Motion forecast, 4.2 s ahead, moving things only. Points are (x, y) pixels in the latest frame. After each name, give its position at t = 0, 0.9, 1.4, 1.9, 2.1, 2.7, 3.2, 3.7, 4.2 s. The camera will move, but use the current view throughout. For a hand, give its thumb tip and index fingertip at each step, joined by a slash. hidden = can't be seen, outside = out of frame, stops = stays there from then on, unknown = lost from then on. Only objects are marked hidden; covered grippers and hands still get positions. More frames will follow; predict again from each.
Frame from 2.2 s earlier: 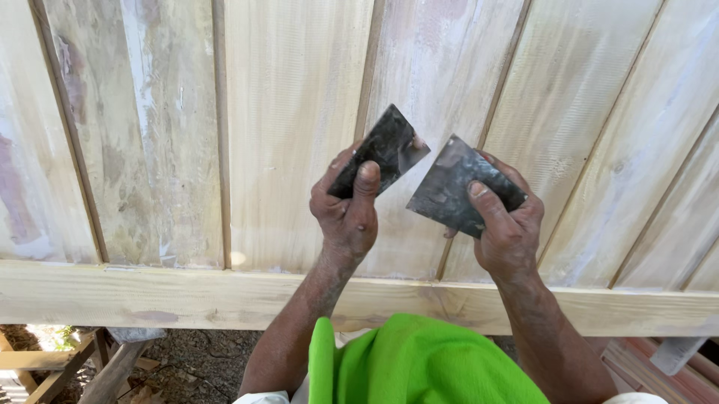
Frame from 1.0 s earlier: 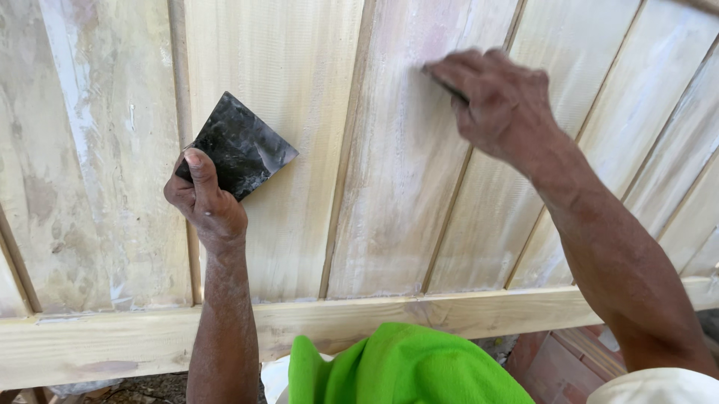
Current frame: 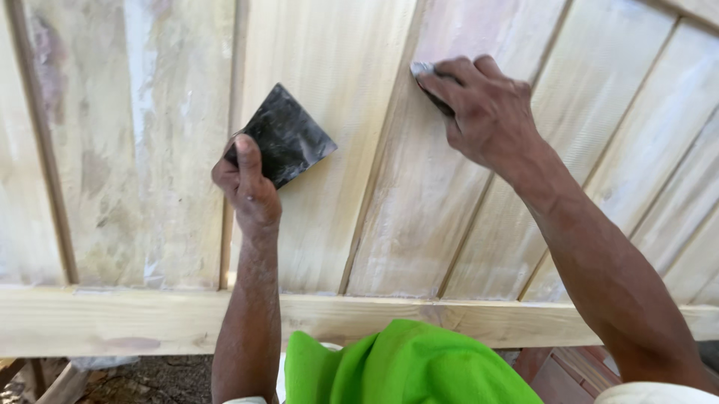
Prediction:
dark metal scraper blade: (282, 138) (324, 173) (416, 196) (468, 163) (477, 152) (360, 42) (352, 49) stops
dark metal scraper blade: (436, 88) (513, 151) (476, 243) (503, 200) (507, 181) (598, 15) (582, 8) (585, 4) (561, 3)
left hand: (238, 139)/(253, 177) (309, 174)/(314, 170) (399, 189)/(409, 170) (465, 181)/(452, 144) (484, 172)/(473, 145) (332, 23)/(333, 58) (322, 28)/(321, 70) (323, 29)/(325, 47) (331, 23)/(333, 51)
right hand: (451, 107)/(424, 81) (504, 159)/(500, 127) (486, 255)/(477, 234) (522, 196)/(514, 173) (521, 180)/(516, 159) (577, 43)/(582, 4) (560, 27)/outside (565, 19)/outside (546, 41)/outside

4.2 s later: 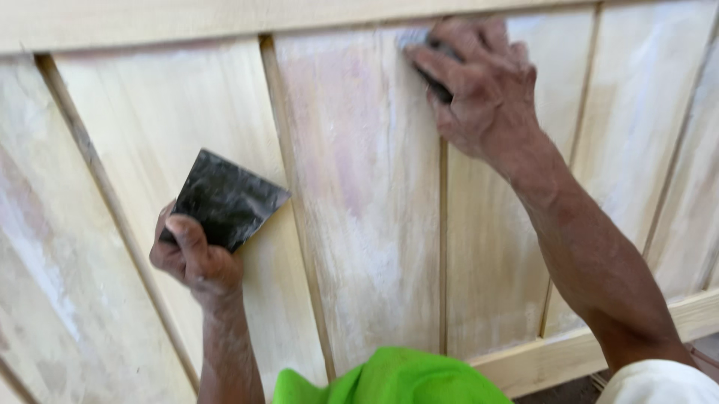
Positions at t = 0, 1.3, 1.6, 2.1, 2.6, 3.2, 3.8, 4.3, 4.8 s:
dark metal scraper blade: (227, 202) (231, 199) (227, 199) (227, 197) (232, 199) (231, 198) (300, 237) (331, 257) (226, 246)
dark metal scraper blade: (436, 61) (400, 58) (392, 85) (376, 62) (381, 62) (395, 61) (455, 177) (498, 213) (455, 79)
left hand: (173, 214)/(211, 207) (180, 217)/(210, 203) (177, 217)/(209, 199) (178, 217)/(212, 200) (186, 216)/(217, 194) (183, 218)/(211, 192) (277, 235)/(281, 218) (302, 264)/(306, 226) (207, 251)/(206, 241)
right hand: (440, 98)/(422, 63) (371, 87)/(373, 50) (381, 112)/(373, 75) (366, 100)/(365, 64) (357, 88)/(356, 53) (394, 86)/(389, 57) (451, 191)/(436, 155) (503, 208)/(497, 203) (463, 54)/(468, 67)

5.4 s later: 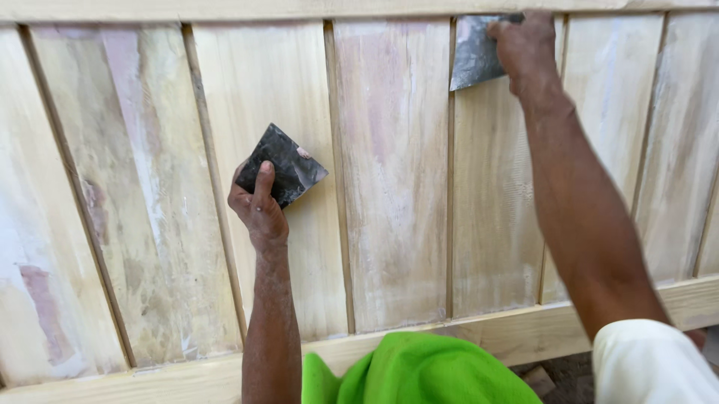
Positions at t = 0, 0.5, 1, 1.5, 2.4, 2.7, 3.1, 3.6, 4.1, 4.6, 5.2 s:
dark metal scraper blade: (281, 166) (319, 233) (435, 398) outside (532, 276) (525, 234) (521, 233) (521, 235) (524, 235) (520, 237) (527, 228)
dark metal scraper blade: (479, 52) (603, 308) outside outside outside (669, 72) (609, 44) (615, 43) (599, 45) (596, 31) (594, 32)
left hand: (267, 164)/(266, 156) (303, 229)/(311, 206) outside/(429, 381) outside (524, 274)/(519, 280) (520, 230)/(511, 232) (516, 232)/(507, 234) (514, 228)/(505, 232) (517, 230)/(507, 233) (518, 231)/(511, 231) (525, 226)/(508, 221)
right hand: (502, 15)/(510, 9) (644, 312)/(631, 295) outside outside outside (679, 83)/(667, 69) (616, 53)/(606, 28) (618, 51)/(606, 31) (594, 49)/(597, 30) (592, 45)/(593, 16) (589, 54)/(583, 25)

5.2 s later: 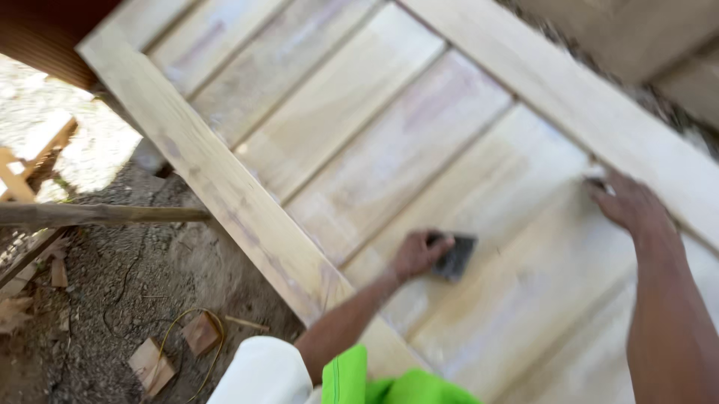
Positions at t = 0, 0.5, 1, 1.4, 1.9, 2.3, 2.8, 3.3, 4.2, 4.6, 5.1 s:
dark metal scraper blade: (451, 255) (447, 256) (446, 250) (444, 248) (442, 252) (443, 246) (586, 386) (453, 347) outside outside outside
dark metal scraper blade: (599, 182) (640, 234) (660, 233) (654, 225) (646, 230) (646, 217) (586, 289) outside (4, 400) (63, 385) (41, 368)
left hand: (449, 243)/(443, 244) (452, 243)/(445, 246) (446, 237)/(439, 243) (446, 233)/(440, 240) (444, 237)/(434, 244) (444, 234)/(436, 242) (597, 383)/(581, 363) (444, 342)/(457, 333) outside outside outside
right hand: (586, 190)/(596, 176) (628, 241)/(633, 215) (639, 245)/(653, 218) (659, 250)/(655, 223) (632, 231)/(645, 218) (635, 222)/(646, 210) (543, 257)/(553, 232) (415, 338)/(410, 311) outside/(21, 369) (50, 384)/(86, 358) (31, 364)/(45, 347)

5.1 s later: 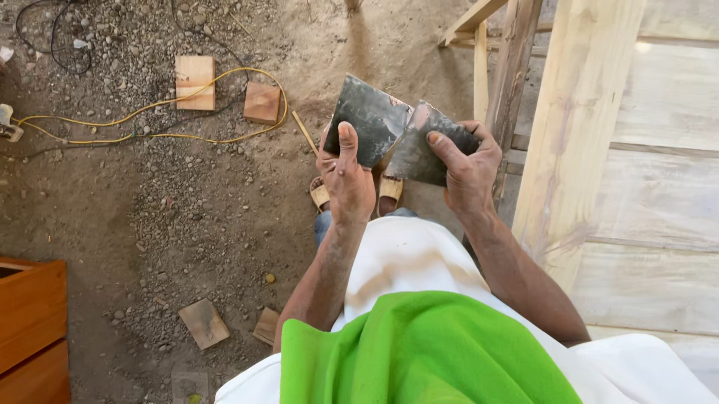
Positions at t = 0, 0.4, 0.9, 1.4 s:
dark metal scraper blade: (367, 121) (382, 137) (407, 177) (381, 113)
dark metal scraper blade: (429, 146) (432, 146) (510, 85) (467, 161)
left hand: (342, 131)/(356, 129) (382, 146)/(381, 134) (398, 163)/(402, 162) (366, 104)/(369, 99)
right hand: (432, 138)/(445, 132) (432, 130)/(446, 129) (520, 83)/(528, 85) (463, 175)/(466, 165)

